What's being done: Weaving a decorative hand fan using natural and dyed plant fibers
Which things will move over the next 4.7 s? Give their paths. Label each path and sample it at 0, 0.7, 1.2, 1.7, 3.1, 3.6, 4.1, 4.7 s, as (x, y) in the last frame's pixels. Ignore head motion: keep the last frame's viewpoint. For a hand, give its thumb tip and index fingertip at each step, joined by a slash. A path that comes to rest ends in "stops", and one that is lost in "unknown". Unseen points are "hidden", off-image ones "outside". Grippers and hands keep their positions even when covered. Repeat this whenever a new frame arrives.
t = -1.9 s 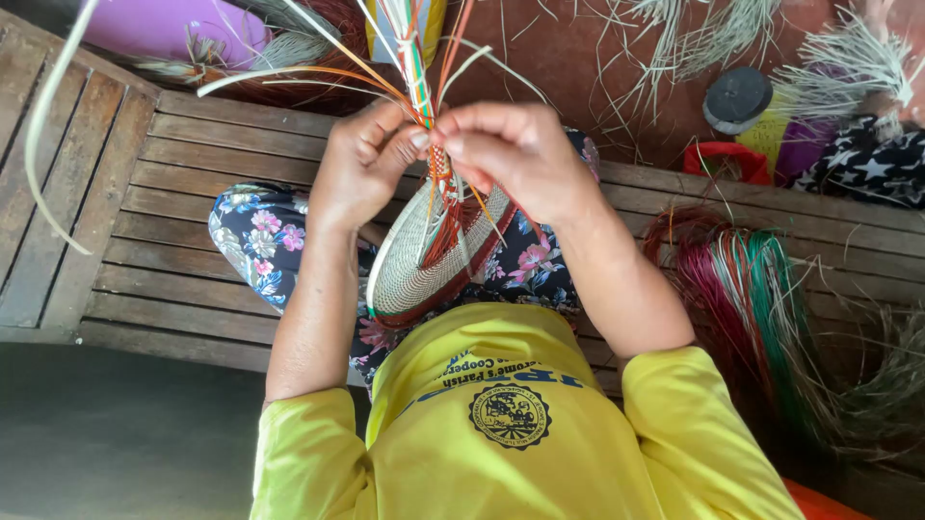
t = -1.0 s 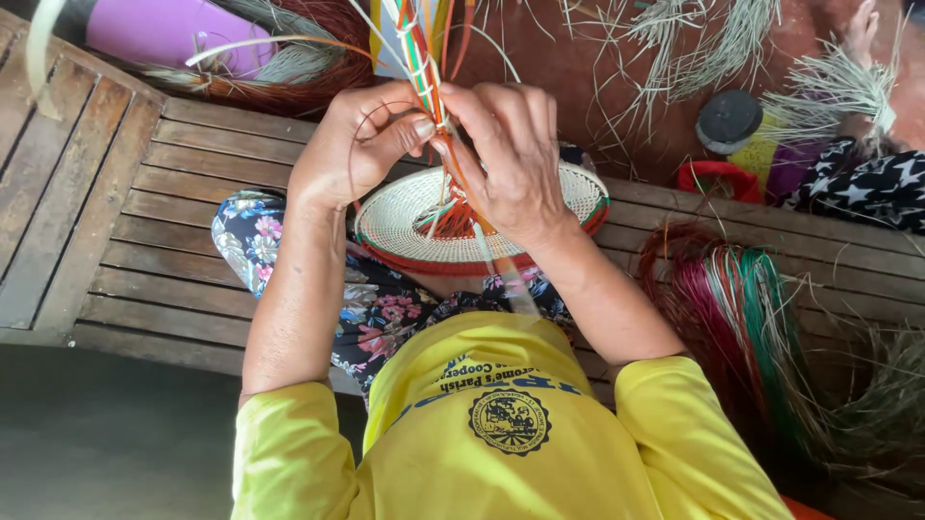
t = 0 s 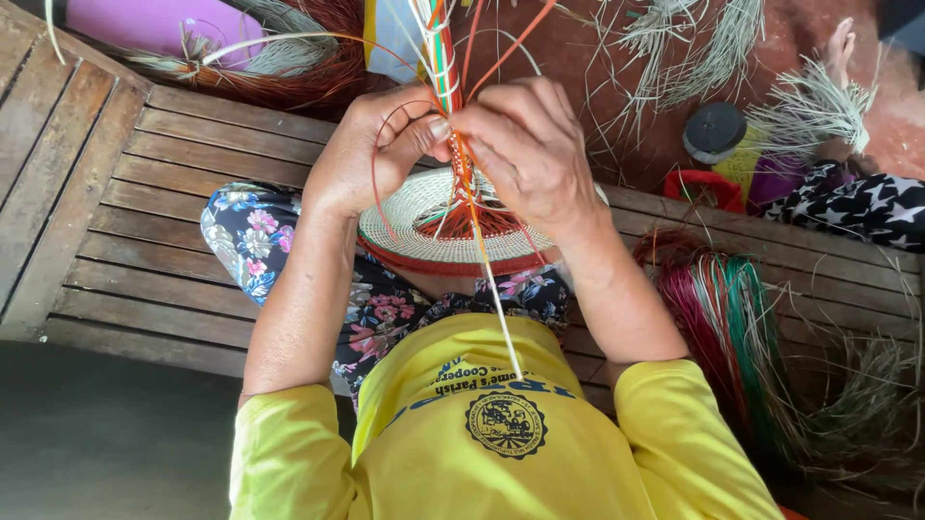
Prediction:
woven fiber hand fan: (462, 205) (466, 208) (452, 204) (456, 203) (459, 216) (453, 196) (453, 217) (437, 234)
left hand: (452, 124)/(461, 126) (437, 137)/(451, 128) (434, 124)/(448, 108) (417, 131)/(409, 72) (430, 131)/(442, 121) (414, 85)/(438, 72) (435, 146)/(466, 126) (420, 142)/(429, 130)
right hand: (465, 133)/(456, 115) (455, 123)/(463, 100) (464, 164)/(446, 153) (458, 136)/(454, 101) (446, 158)/(442, 159) (462, 83)/(469, 46) (447, 69)/(461, 76) (420, 155)/(421, 117)

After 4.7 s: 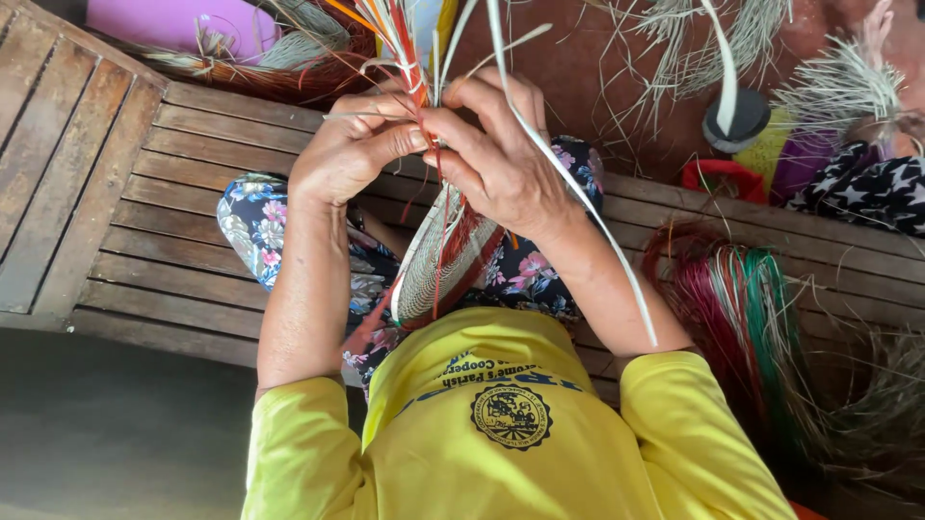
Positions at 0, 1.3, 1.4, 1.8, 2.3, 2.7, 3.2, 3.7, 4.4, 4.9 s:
woven fiber hand fan: (445, 228) (464, 226) (469, 229) (453, 232) (457, 191) (460, 210) (468, 212) (478, 211) (472, 213) (480, 214)
left hand: (428, 136)/(438, 123) (469, 154)/(481, 144) (469, 155)/(478, 139) (454, 132)/(457, 143) (434, 105)/(449, 62) (448, 133)/(475, 102) (467, 124)/(480, 105) (476, 126)/(490, 112) (475, 119)/(467, 124) (477, 131)/(482, 92)
right hand: (426, 148)/(427, 110) (458, 117)/(448, 117) (462, 113)/(469, 117) (455, 177)/(450, 173) (578, 128)/(531, 59) (489, 89)/(504, 96) (469, 155)/(472, 121) (481, 100)/(505, 62) (478, 160)/(499, 126) (492, 95)/(489, 93)

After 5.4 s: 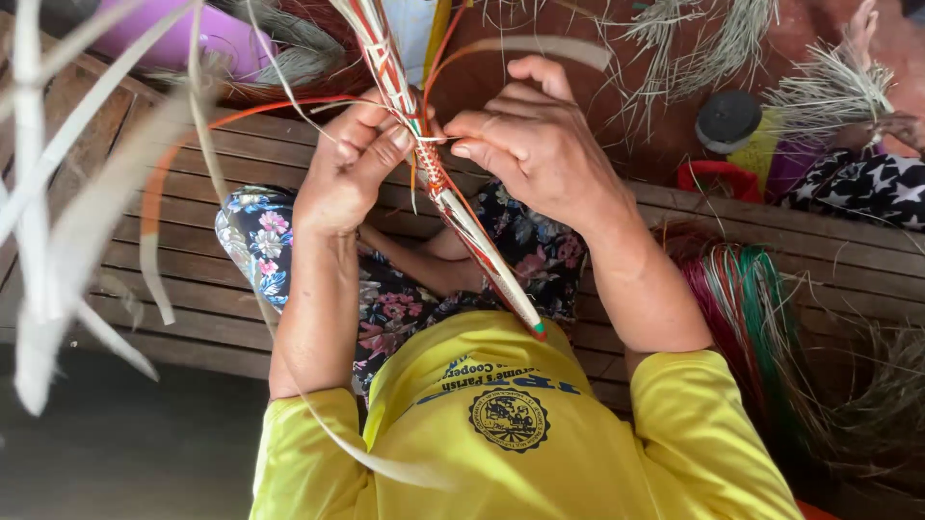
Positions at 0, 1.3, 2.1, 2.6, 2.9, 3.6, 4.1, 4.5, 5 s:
woven fiber hand fan: (460, 214) (454, 221) (449, 206) (447, 213) (447, 218) (448, 220) (443, 233) (459, 220) (477, 226)
left hand: (415, 131)/(427, 118) (412, 127)/(423, 112) (412, 110)/(433, 77) (410, 136)/(429, 127) (409, 131)/(421, 122) (412, 133)/(434, 111) (423, 133)/(430, 153) (427, 131)/(436, 149) (462, 139)/(461, 152)
right hand: (450, 148)/(450, 132) (428, 160)/(419, 153) (449, 116)/(452, 103) (447, 91)/(444, 39) (411, 156)/(403, 94) (414, 140)/(401, 145) (413, 182)/(411, 174) (459, 169)/(454, 141) (449, 91)/(448, 94)

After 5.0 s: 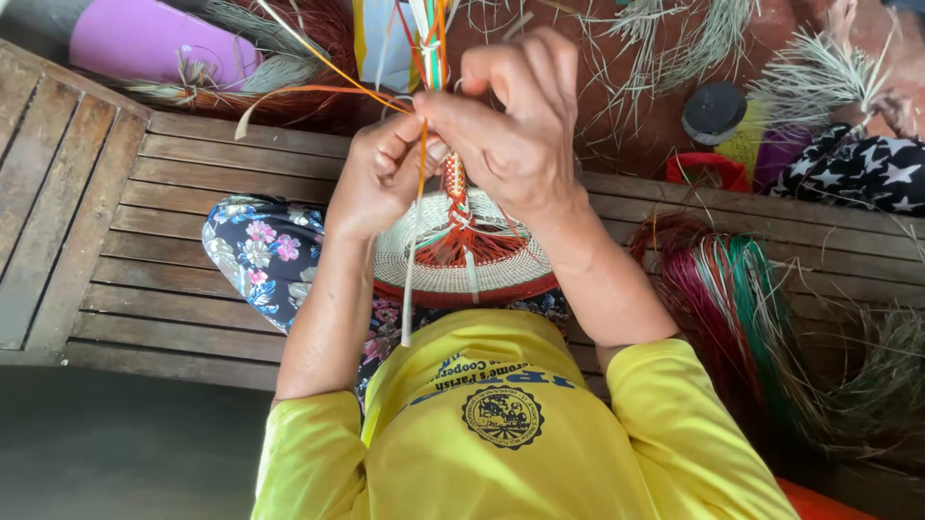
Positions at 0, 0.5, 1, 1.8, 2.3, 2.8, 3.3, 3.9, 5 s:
woven fiber hand fan: (461, 228) (456, 234) (459, 218) (452, 233) (440, 234) (435, 233) (446, 236) (445, 236) (437, 240)
left hand: (444, 142)/(444, 155) (439, 128)/(459, 117) (431, 133)/(440, 85) (419, 165)/(436, 152) (396, 155)/(414, 136) (396, 154)/(392, 186) (409, 157)/(406, 170) (390, 150)/(404, 148) (425, 156)/(446, 146)
right hand: (424, 96)/(423, 98) (435, 180)/(439, 168) (505, 180)/(500, 155) (418, 96)/(435, 82) (400, 138)/(384, 145) (396, 162)/(386, 161) (401, 143)/(392, 141) (405, 185)/(407, 174) (476, 201)/(476, 169)

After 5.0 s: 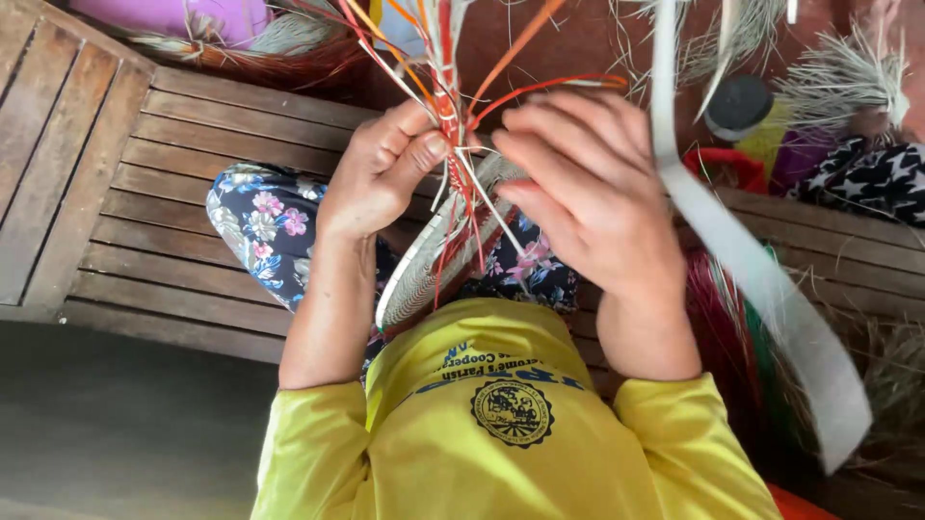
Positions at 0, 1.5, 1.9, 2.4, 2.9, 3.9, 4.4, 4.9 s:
woven fiber hand fan: (455, 231) (442, 224) (444, 226) (437, 229) (432, 230) (466, 203) (467, 211) (469, 213)
left hand: (450, 141)/(471, 131) (430, 118)/(444, 98) (430, 120)/(441, 118) (428, 123)/(441, 112) (414, 117)/(424, 109) (429, 99)/(449, 45) (442, 122)/(465, 98) (444, 112)/(446, 107)
right hand: (502, 195)/(505, 161) (440, 142)/(428, 131) (428, 107)/(417, 105) (438, 127)/(424, 87) (428, 171)/(410, 169) (490, 95)/(480, 39) (478, 63)/(475, 69) (438, 125)/(434, 97)

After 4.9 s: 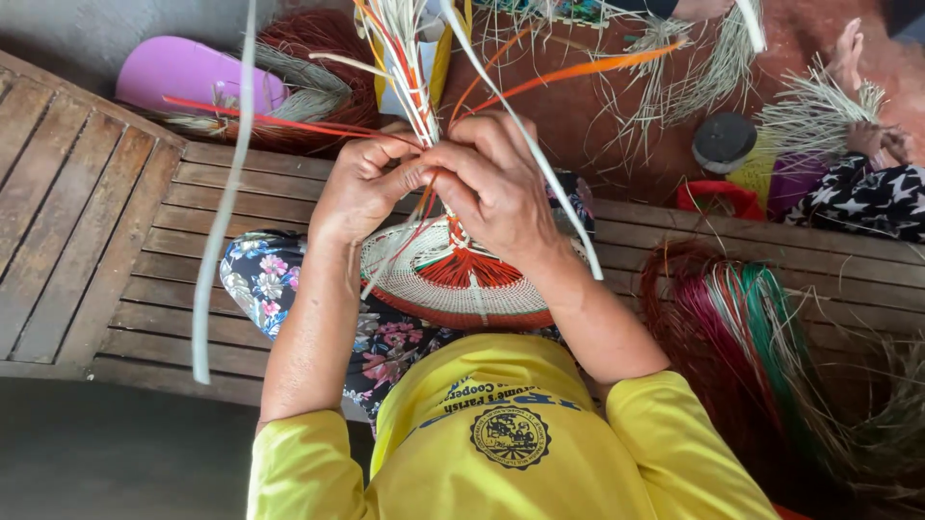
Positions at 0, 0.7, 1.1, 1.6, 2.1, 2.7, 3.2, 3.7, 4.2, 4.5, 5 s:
woven fiber hand fan: (461, 251) (465, 244) (464, 242) (472, 241) (467, 241) (463, 240) (442, 235) stops
left hand: (435, 165)/(437, 161) (453, 158)/(456, 162) (451, 154)/(455, 166) (464, 153)/(472, 155) (455, 145)/(462, 155) (430, 151)/(437, 153) (396, 175)/(410, 153) (401, 161)/(409, 154) (398, 154)/(409, 151) (397, 163)/(406, 150) (390, 161)/(401, 152)
right hand: (427, 176)/(422, 153) (448, 145)/(445, 109) (449, 155)/(441, 145) (455, 118)/(483, 128) (462, 185)/(454, 184) (458, 158)/(444, 119) (419, 140)/(430, 139) (405, 196)/(391, 142) (421, 195)/(405, 194) (403, 169)/(386, 169) (411, 193)/(392, 186)

